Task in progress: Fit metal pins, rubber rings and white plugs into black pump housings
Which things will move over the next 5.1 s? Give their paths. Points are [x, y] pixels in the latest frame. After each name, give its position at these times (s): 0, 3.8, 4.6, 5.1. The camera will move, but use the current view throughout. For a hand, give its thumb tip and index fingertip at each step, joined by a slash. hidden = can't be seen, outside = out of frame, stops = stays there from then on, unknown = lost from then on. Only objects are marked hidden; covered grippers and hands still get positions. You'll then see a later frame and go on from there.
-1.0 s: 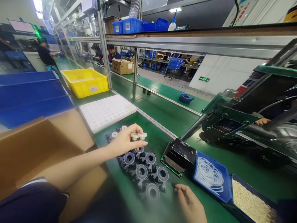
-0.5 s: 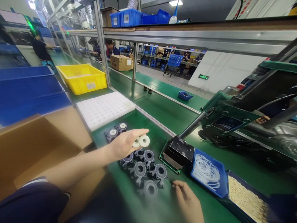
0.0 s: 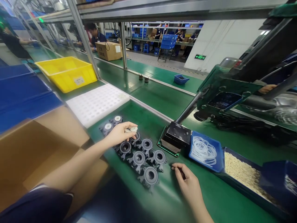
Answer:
first pair of white rotor plugs: [132, 129] [135, 135] stops
second pair of white rotor plugs: hidden [127, 115] [133, 126] [138, 134]
left hand: [137, 133]/[138, 128] [134, 118]/[130, 113] [131, 133]/[133, 115] [144, 139]/[146, 131]

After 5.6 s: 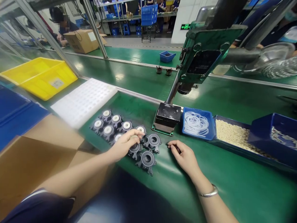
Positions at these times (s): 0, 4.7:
left hand: [137, 136]/[143, 133] [114, 100]/[118, 101]

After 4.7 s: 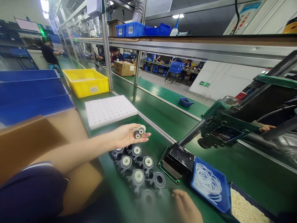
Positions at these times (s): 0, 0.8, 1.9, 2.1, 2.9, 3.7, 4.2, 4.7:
third pair of white rotor plugs: [140, 131] [149, 142] [150, 156] [154, 161] [166, 179] [167, 181] [163, 171] [159, 175]
left hand: [140, 126]/[144, 129] [153, 149]/[153, 142] [156, 151]/[159, 154] [159, 155]/[162, 161] [168, 176]/[171, 169] [168, 180]/[171, 172] [167, 170]/[168, 165] [163, 183]/[161, 170]
right hand: [177, 195]/[175, 194] [176, 195]/[172, 194] [175, 196]/[172, 194] [175, 196]/[172, 194] [171, 201]/[164, 194] [171, 199]/[167, 203] [178, 203]/[175, 205] [182, 198]/[177, 198]

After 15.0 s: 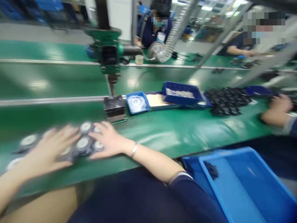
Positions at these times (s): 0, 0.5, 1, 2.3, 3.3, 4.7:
handful of black pump housings: [212, 170] [212, 170] [212, 170] [197, 172] [195, 168] [232, 157]

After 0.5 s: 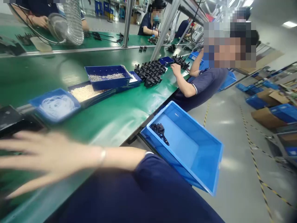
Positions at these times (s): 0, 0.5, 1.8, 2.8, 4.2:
handful of black pump housings: [159, 131] [159, 131] [153, 135] [151, 133] [163, 113]

